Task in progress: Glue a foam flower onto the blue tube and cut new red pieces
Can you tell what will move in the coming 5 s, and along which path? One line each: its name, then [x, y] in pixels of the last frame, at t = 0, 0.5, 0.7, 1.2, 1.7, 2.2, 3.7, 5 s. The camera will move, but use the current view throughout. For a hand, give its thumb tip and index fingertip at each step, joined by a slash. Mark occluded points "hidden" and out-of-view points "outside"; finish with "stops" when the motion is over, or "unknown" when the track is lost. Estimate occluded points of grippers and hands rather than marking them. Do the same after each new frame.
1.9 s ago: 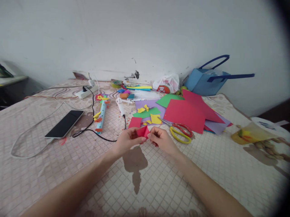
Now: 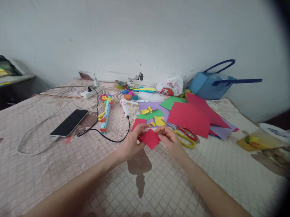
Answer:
small creased red paper square: [150, 139] [150, 138] [150, 138] [139, 179] [159, 131] [152, 136] [151, 134] [148, 135]
left hand: [145, 142]/[149, 128] [144, 142]/[150, 139] [144, 141]/[149, 132] [138, 127]/[138, 126] [145, 143]/[144, 146] [146, 141]/[150, 137] [150, 139]/[148, 138] [150, 137]/[146, 132]
right hand: [159, 136]/[156, 134] [157, 134]/[154, 133] [155, 136]/[154, 133] [144, 172]/[139, 174] [164, 130]/[164, 129] [158, 136]/[155, 134] [154, 139]/[153, 136] [152, 138]/[154, 138]

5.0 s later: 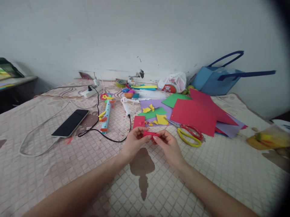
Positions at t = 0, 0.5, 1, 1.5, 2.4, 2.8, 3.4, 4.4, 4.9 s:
small creased red paper square: [151, 134] [151, 135] [151, 135] [151, 136] [151, 136] [151, 137] [150, 137] [153, 141] [153, 142]
left hand: [153, 136]/[148, 131] [152, 136]/[148, 130] [152, 136]/[148, 130] [152, 137]/[147, 131] [152, 137]/[148, 131] [150, 133]/[147, 137] [150, 134]/[149, 137] [155, 142]/[151, 144] [152, 137]/[150, 142]
right hand: [155, 137]/[157, 137] [155, 137]/[157, 131] [155, 136]/[156, 133] [154, 137]/[155, 132] [154, 137]/[155, 140] [154, 137]/[155, 140] [154, 138]/[155, 140] [154, 140]/[157, 144] [154, 141]/[158, 144]

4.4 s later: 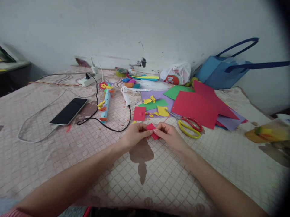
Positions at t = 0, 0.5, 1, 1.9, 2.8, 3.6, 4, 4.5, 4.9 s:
small creased red paper square: [153, 131] [153, 133] [153, 131] [154, 128] [152, 130] [148, 126] [152, 127] [152, 124] [152, 123]
left hand: [155, 132]/[151, 134] [152, 128]/[150, 133] [154, 130]/[149, 135] [157, 138]/[152, 141] [153, 128]/[149, 133] [153, 128]/[153, 131] [148, 128]/[145, 121] [145, 131]/[151, 126] [149, 130]/[151, 124]
right hand: [154, 130]/[157, 134] [154, 131]/[158, 134] [155, 129]/[158, 133] [156, 127]/[159, 132] [154, 130]/[157, 134] [152, 131]/[155, 136] [158, 127]/[160, 120] [162, 127]/[156, 123] [158, 129]/[158, 125]

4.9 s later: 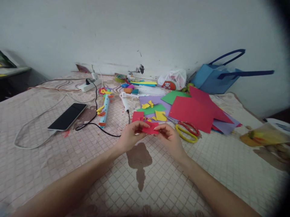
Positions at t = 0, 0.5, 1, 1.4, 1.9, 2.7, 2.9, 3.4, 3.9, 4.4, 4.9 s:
small creased red paper square: [150, 128] [151, 127] [151, 129] [151, 129] [150, 130] [150, 132] [150, 132] [150, 132] stops
left hand: [147, 135]/[149, 129] [148, 133]/[147, 131] [150, 132]/[147, 132] [150, 131]/[144, 133] [151, 133]/[146, 125] [151, 135]/[148, 129] [151, 134]/[147, 129] [151, 134]/[147, 129] [151, 133]/[147, 134] stops
right hand: [156, 133]/[156, 130] [154, 133]/[156, 132] [155, 131]/[157, 134] [155, 130]/[158, 134] [154, 133]/[157, 126] [152, 133]/[153, 136] stops

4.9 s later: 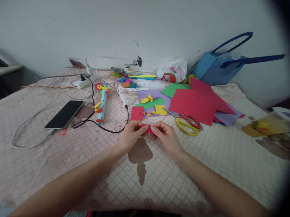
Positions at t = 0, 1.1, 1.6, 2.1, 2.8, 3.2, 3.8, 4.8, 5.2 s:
small creased red paper square: [150, 129] [150, 133] [150, 135] [151, 136] [152, 133] [152, 133] [151, 133] [151, 129] [150, 132]
left hand: [150, 127]/[146, 129] [151, 132]/[148, 134] [151, 131]/[147, 134] [151, 131]/[148, 135] [151, 131]/[147, 136] [151, 128]/[148, 134] [153, 131]/[147, 137] [155, 137]/[150, 140] [150, 128]/[146, 133]
right hand: [152, 127]/[152, 131] [152, 130]/[155, 134] [152, 132]/[155, 136] [152, 135]/[156, 138] [152, 131]/[157, 135] [152, 131]/[157, 135] [152, 130]/[157, 134] [152, 127]/[157, 132] [151, 129]/[155, 135]

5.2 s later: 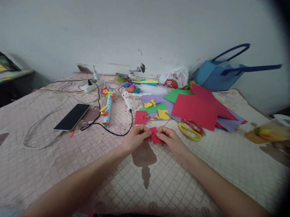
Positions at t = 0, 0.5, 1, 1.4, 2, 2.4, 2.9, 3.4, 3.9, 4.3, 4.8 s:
small creased red paper square: [155, 136] [156, 136] [155, 136] [153, 140] [155, 136] [156, 133] [155, 132] [152, 133] [158, 128] [153, 132] [152, 130]
left hand: [154, 131]/[150, 136] [154, 129]/[152, 137] [155, 131]/[151, 136] [152, 131]/[148, 137] [156, 137]/[150, 140] [155, 137]/[150, 139] [155, 133]/[152, 132] [152, 132]/[152, 130] [151, 135]/[152, 124] [150, 134]/[145, 128] [149, 133]/[148, 129]
right hand: [156, 133]/[159, 138] [156, 134]/[160, 138] [155, 133]/[158, 137] [154, 138]/[158, 142] [156, 133]/[160, 137] [157, 132]/[160, 136] [158, 134]/[161, 138] [157, 135]/[158, 138] [165, 129]/[161, 126] [158, 133]/[159, 130] [157, 134]/[158, 129]

